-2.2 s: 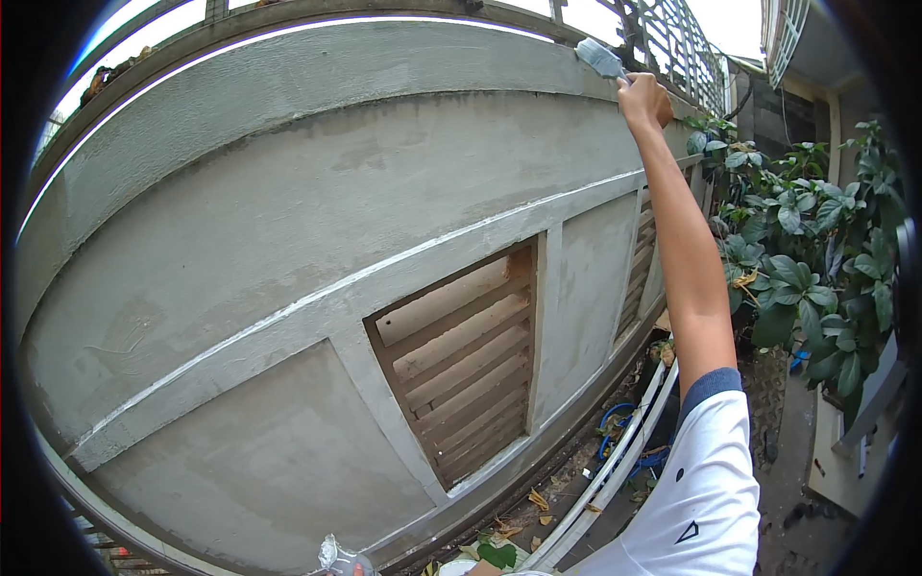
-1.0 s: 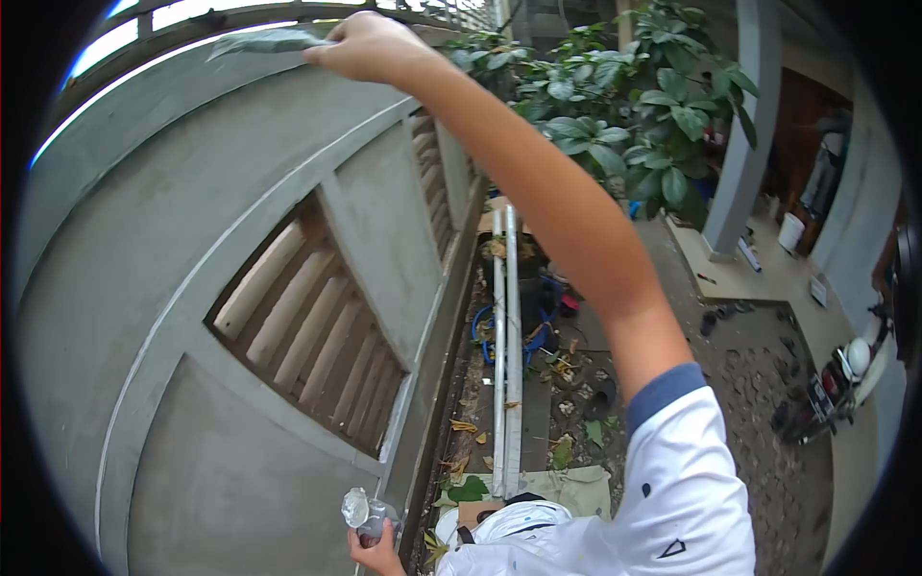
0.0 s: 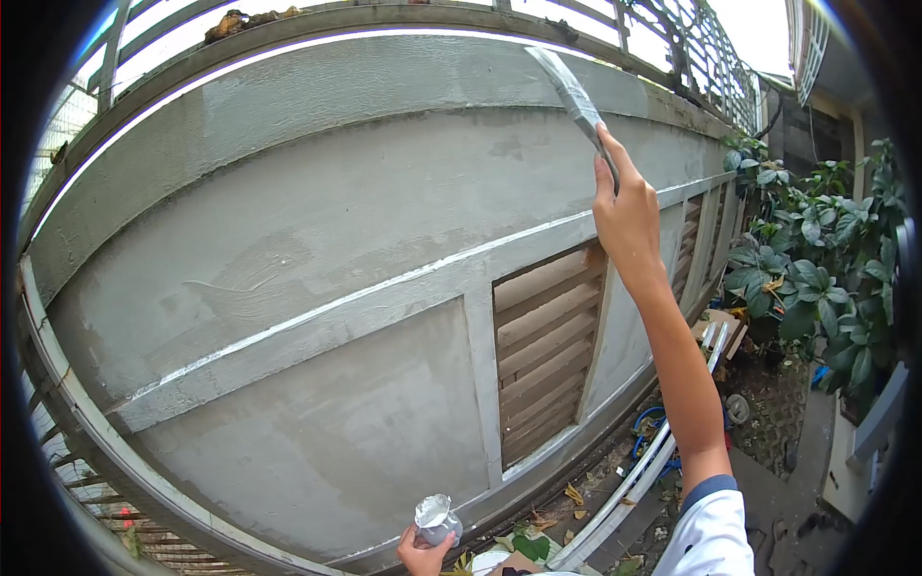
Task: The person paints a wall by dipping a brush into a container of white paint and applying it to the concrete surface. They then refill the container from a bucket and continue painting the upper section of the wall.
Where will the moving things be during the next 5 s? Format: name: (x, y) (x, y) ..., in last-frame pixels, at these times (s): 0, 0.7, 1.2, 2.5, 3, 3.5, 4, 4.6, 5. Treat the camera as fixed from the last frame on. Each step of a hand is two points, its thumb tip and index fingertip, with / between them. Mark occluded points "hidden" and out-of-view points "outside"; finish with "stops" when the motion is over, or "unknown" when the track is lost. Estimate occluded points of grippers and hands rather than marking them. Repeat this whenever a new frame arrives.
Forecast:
gray paintbrush: (582, 107) (545, 85) (546, 137) (573, 416) (562, 444) (573, 426) (611, 349) (661, 164) (643, 115)
cut plastic bottle paint cup: (436, 523) (438, 517) (438, 523) (491, 441) (506, 441) (507, 430) (547, 369) (581, 281) (556, 324)
left hand: (454, 535)/(429, 523) (447, 530)/(429, 524) (454, 535)/(429, 527) (487, 460)/(474, 434) (498, 460)/(495, 432) (505, 446)/(493, 421) (561, 381)/(531, 357) (594, 295)/(557, 276) (570, 342)/(538, 324)
right hand: (597, 162)/(596, 129) (562, 147)/(564, 110) (583, 178)/(580, 148) (604, 422)/(612, 407) (586, 450)/(596, 440) (600, 434)/(608, 421) (640, 360)/(647, 348) (681, 187)/(678, 180) (655, 140)/(654, 140)

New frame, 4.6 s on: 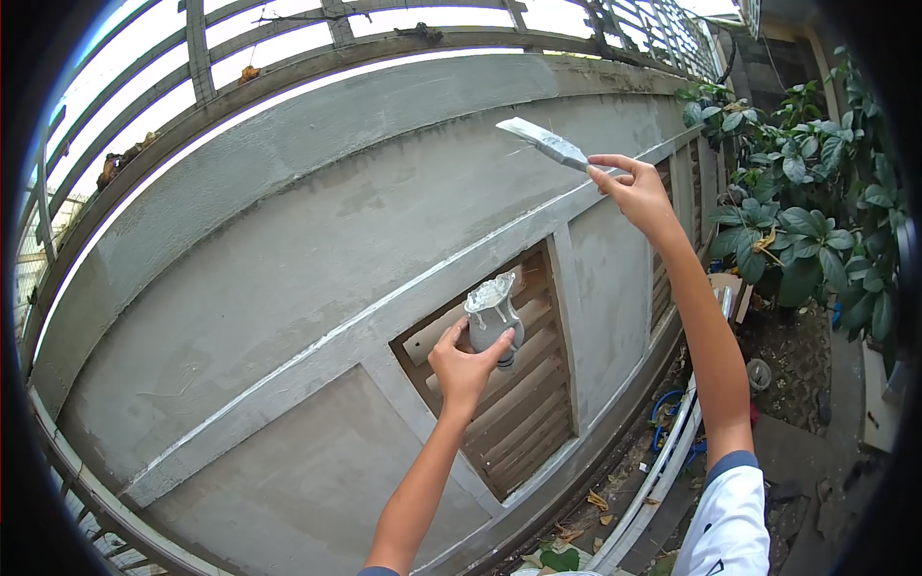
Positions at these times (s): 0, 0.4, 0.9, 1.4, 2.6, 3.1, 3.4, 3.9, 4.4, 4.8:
gray paintbrush: (560, 150) (543, 95) (541, 84) (551, 76) (596, 74) (590, 118) (585, 76) (604, 110) (588, 132) (575, 97)
cut plastic bottle paint cup: (493, 318) (472, 371) (461, 457) (451, 493) (439, 516) (425, 522) stops
left hand: (506, 333)/(467, 317) (488, 390)/(454, 373) (478, 469)/(450, 459) (470, 502)/(442, 494) (460, 524)/(432, 521) (446, 528)/(417, 525) stops
right hand: (591, 172)/(591, 162) (564, 119)/(566, 119) (558, 105)/(561, 104) (565, 98)/(568, 95) (610, 103)/(614, 93) (612, 144)/(608, 131) (602, 106)/(600, 92) (617, 142)/(616, 128) (601, 162)/(602, 149) (596, 125)/(590, 111)

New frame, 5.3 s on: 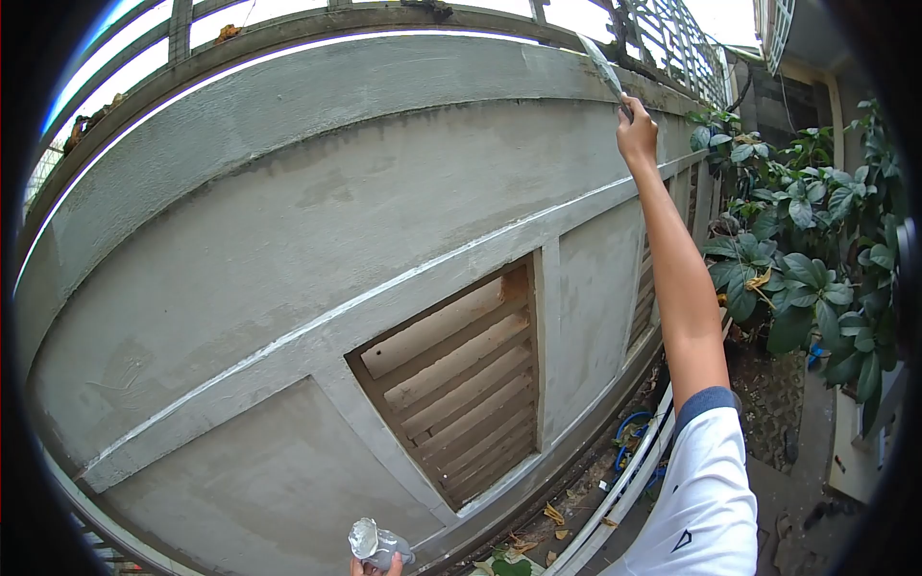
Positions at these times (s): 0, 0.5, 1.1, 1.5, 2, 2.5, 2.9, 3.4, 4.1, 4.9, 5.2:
gray paintbrush: (608, 75) (606, 133) (602, 144) (609, 78) (621, 134) (386, 149) (273, 571) outside outside (210, 571) (130, 507)
cut plastic bottle paint cup: (377, 546) (374, 547) (363, 553) (359, 549) (365, 549) (284, 561) outside outside outside (211, 572) (136, 527)
left hand: (397, 554)/(370, 547) (391, 556)/(366, 548) (383, 562)/(359, 554) (379, 557)/(354, 549) (385, 560)/(353, 548) (305, 571)/(271, 563) outside outside outside outside/(197, 574) (151, 536)/(122, 520)
right hand: (621, 110)/(622, 95) (624, 167)/(621, 149) (608, 181)/(610, 164) (616, 111)/(619, 96) (627, 174)/(634, 159) (438, 183)/(433, 182) (283, 562)/(288, 547) outside/(254, 567) outside/(238, 574) (221, 573)/(223, 558) (139, 510)/(137, 490)

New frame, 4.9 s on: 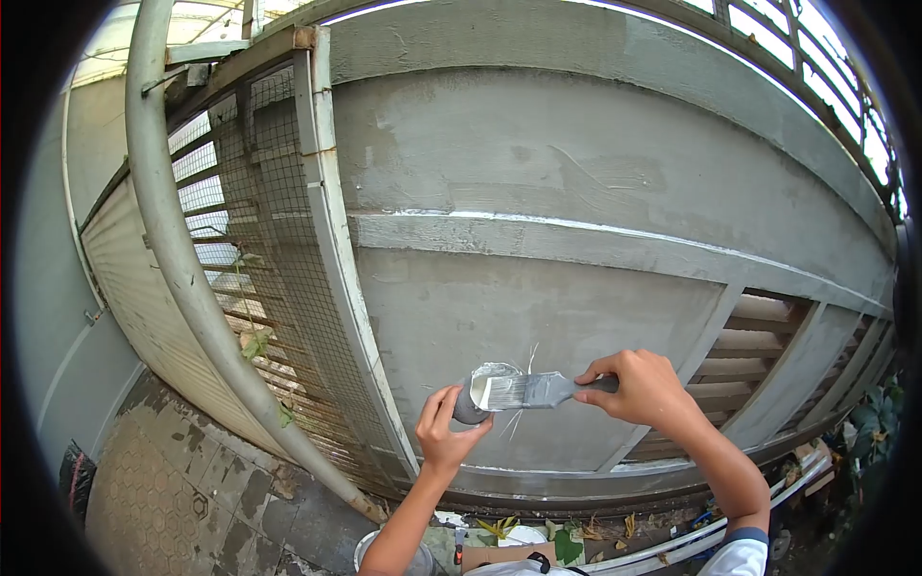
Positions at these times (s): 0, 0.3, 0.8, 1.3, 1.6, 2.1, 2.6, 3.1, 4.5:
gray paintbrush: (545, 390) (564, 280) (571, 18) (709, 81) (591, 2) (645, 45) outside (676, 35) (596, 25)
cut plastic bottle paint cup: (484, 393) (482, 303) (461, 198) (447, 409) (471, 468) (470, 479) (476, 480) (472, 486) (482, 484)
left hand: (486, 411)/(461, 389) (497, 323)/(464, 287) (471, 203)/(427, 183) (459, 430)/(435, 407) (482, 484)/(460, 465) (481, 493)/(458, 476) (487, 497)/(463, 477) (482, 503)/(461, 485) (493, 500)/(469, 481)
right hand: (581, 396)/(587, 382) (613, 289)/(621, 272) (609, 35)/(620, 25) (746, 108)/(760, 100) (646, 19)/(664, 41) (675, 49)/(692, 57) (645, 7)/(682, 27) (694, 35)/(728, 54) (626, 32)/(661, 50)

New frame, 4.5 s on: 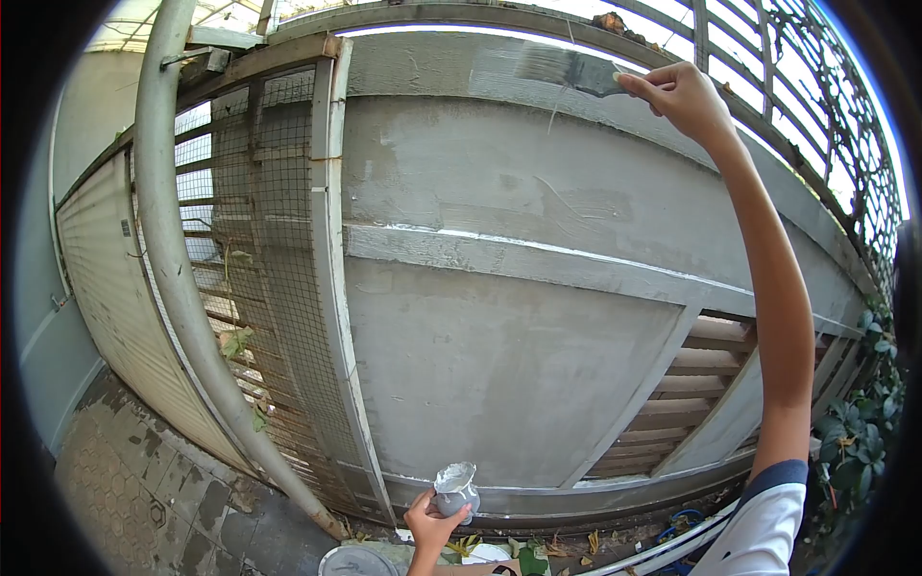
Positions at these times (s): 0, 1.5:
gray paintbrush: (591, 75) (617, 65)
cut plastic bottle paint cup: (457, 491) (433, 490)
left hand: (468, 506)/(443, 489) (446, 504)/(423, 490)
right hand: (617, 85)/(643, 100) (635, 69)/(667, 80)

